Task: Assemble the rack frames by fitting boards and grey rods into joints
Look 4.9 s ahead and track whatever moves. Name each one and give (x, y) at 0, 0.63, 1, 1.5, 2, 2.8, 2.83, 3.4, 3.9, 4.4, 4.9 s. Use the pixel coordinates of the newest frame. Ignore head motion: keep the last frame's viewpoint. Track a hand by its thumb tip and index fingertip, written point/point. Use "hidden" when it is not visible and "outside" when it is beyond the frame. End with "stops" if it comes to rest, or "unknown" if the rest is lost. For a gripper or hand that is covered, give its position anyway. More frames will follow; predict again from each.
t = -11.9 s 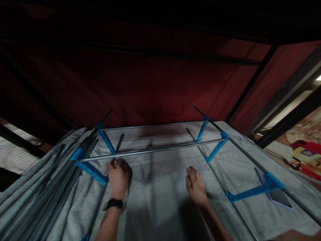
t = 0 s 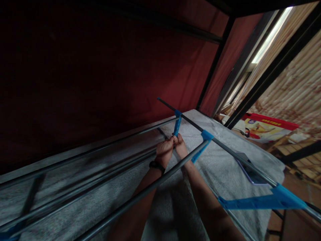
grey metal rod: hidden (123, 173) (121, 175) (121, 175) (120, 175) (117, 173) (117, 174) stops

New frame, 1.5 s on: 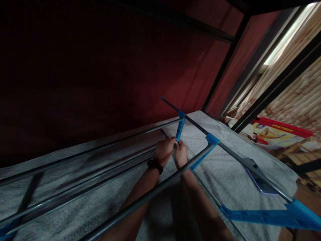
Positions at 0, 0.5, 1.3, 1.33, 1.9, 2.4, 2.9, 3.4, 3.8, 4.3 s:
grey metal rod: (124, 173) (123, 173) (121, 172) (121, 172) (121, 176) (121, 173) (121, 174) (121, 174) (118, 180) (121, 172)
grey rack frame with blue joints: (148, 181) (147, 182) (147, 183) (147, 183) (146, 185) (146, 184) (146, 185) (148, 185) (134, 193) (131, 192)
left hand: (175, 142)/(175, 143) (173, 148)/(176, 143) (157, 158)/(163, 153) (157, 158)/(163, 153) (158, 158)/(164, 152) (157, 157)/(163, 152) (157, 158)/(164, 152) (158, 158)/(166, 152) (158, 158)/(165, 155) (166, 157)/(168, 154)

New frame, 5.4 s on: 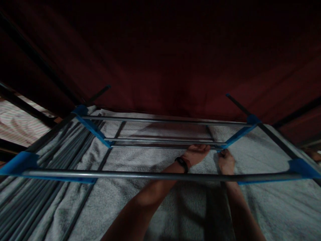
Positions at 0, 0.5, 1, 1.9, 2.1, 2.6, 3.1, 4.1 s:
grey metal rod: (167, 146) (167, 146) (164, 145) (160, 147) (160, 149) (159, 149) (156, 150) (160, 150)
grey rack frame with blue joints: (167, 164) (167, 164) (169, 164) (165, 167) (166, 167) (166, 168) (164, 167) (161, 160)
left hand: (205, 152)/(209, 150) (204, 152)/(208, 149) (202, 150)/(207, 147) (196, 151)/(202, 147) (196, 151)/(202, 148) (197, 152)/(203, 150) (197, 153)/(205, 151) (152, 158)/(154, 152)
right hand: (220, 155)/(218, 152) (220, 155)/(218, 152) (220, 155)/(217, 150) (217, 153)/(213, 150) (217, 153)/(213, 150) (218, 154)/(213, 151) (216, 147)/(212, 152) (214, 152)/(216, 151)

